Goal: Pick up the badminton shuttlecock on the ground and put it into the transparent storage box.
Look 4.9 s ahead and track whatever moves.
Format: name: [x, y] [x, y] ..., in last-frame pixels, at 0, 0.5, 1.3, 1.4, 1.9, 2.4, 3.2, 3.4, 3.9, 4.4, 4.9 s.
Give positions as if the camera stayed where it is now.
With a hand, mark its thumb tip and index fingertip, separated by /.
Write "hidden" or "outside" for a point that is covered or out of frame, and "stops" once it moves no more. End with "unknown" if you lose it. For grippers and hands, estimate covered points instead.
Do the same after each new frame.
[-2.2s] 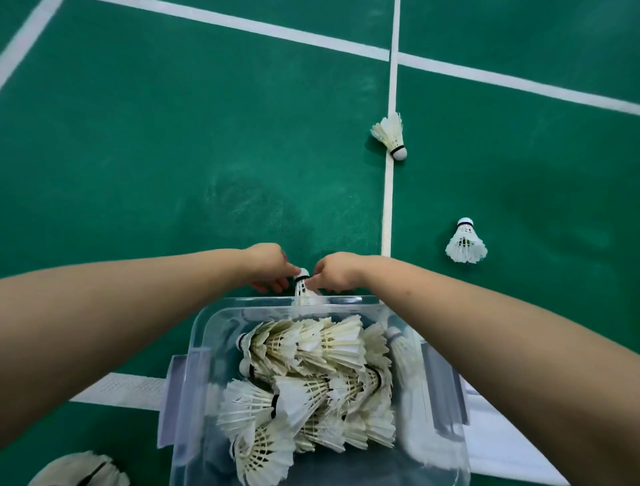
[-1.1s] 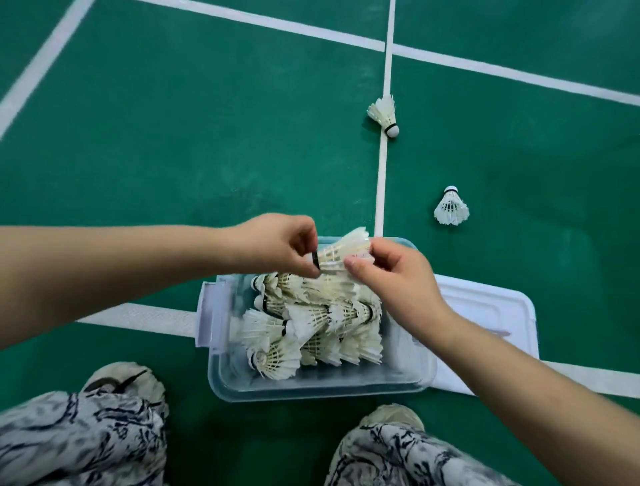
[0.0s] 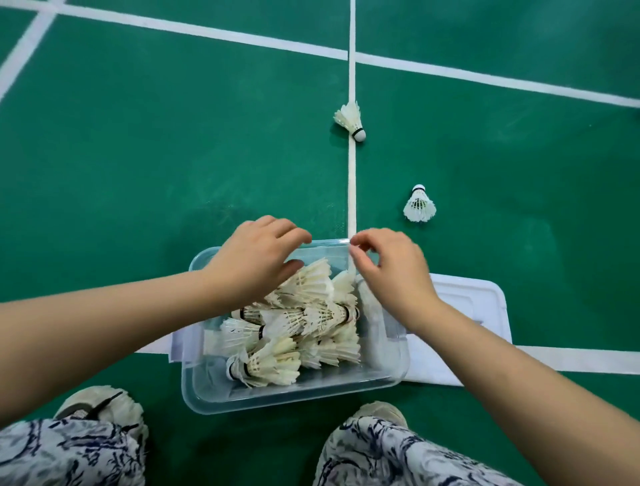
white feather shuttlecock: [361, 299] [361, 299] [361, 299] [361, 299] [349, 300] [366, 277] [243, 291] [253, 318] [228, 320] hidden hidden
transparent storage box: [295, 327] [287, 320] [218, 293] stops
left hand: [303, 262]/[303, 242] [296, 238]/[287, 231] [250, 224]/[242, 208] [270, 227]/[264, 205] [357, 251]/[348, 232] [355, 257]/[350, 234] [233, 315]/[221, 290] [249, 336]/[237, 306] [231, 343]/[254, 285] [252, 340]/[268, 283] [381, 272]/[378, 240]
right hand: [350, 243]/[348, 243] [363, 240]/[362, 242] [319, 221]/[324, 209] [338, 225]/[340, 217] [334, 315]/[350, 280] [358, 282]/[377, 252] [246, 296]/[250, 268] [263, 297]/[254, 293] [244, 311]/[239, 291] [272, 321]/[269, 300] [373, 254]/[363, 247]

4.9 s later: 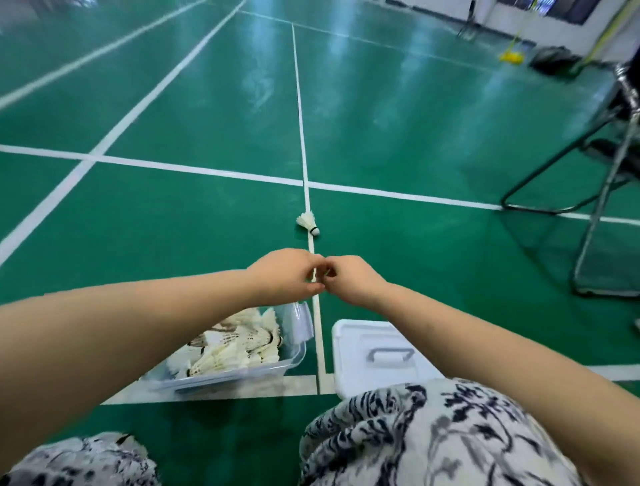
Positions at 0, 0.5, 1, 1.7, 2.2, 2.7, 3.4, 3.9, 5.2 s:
white feather shuttlecock: [359, 272] [359, 272] [359, 269] [357, 264] [357, 245] [329, 244] [284, 304] [252, 340] [241, 341]
cream feather shuttlecock: [308, 223] [308, 223] [308, 223] [313, 225] [324, 235] [282, 253] [239, 300] [236, 311] [271, 330]
left hand: [325, 282]/[324, 271] [325, 244]/[325, 238] [305, 239]/[302, 227] [317, 227]/[311, 219] [319, 230]/[321, 228] [278, 241]/[278, 239] [232, 284]/[233, 284] [232, 296]/[232, 297] [254, 317]/[253, 295]
right hand: [322, 280]/[318, 280] [365, 269]/[363, 268] [353, 276]/[353, 269] [348, 266]/[352, 263] [347, 247]/[354, 246] [324, 249]/[323, 242] [281, 312]/[279, 284] [251, 341]/[248, 320] [269, 312]/[278, 320]

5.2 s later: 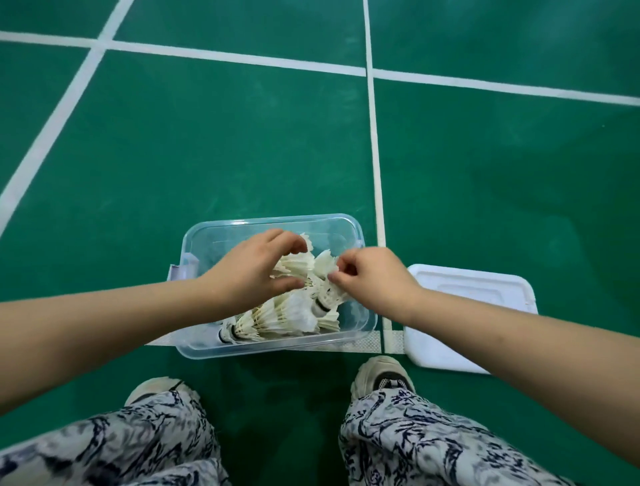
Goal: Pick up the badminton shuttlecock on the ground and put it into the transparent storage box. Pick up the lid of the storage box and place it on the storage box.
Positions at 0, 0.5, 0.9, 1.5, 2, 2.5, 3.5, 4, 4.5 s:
cream feather shuttlecock: [330, 292] [314, 310] hidden hidden hidden hidden hidden hidden hidden
white box lid with handle: [472, 315] [472, 315] [472, 315] [461, 321] [476, 265] [334, 254] [285, 283] [287, 283] [291, 264]
left hand: [309, 280]/[307, 248] [318, 318]/[322, 285] [416, 274]/[424, 241] [436, 299]/[439, 268] [402, 262]/[406, 231] [266, 261]/[259, 247] [203, 278]/[202, 264] [205, 278]/[182, 284] [204, 252]/[196, 269]
right hand: [329, 270]/[341, 280] [317, 298]/[321, 313] [426, 260]/[422, 268] [479, 312]/[470, 310] [480, 247]/[481, 256] [307, 234]/[334, 244] [268, 255]/[271, 244] [345, 249]/[363, 264] [357, 232]/[365, 256]

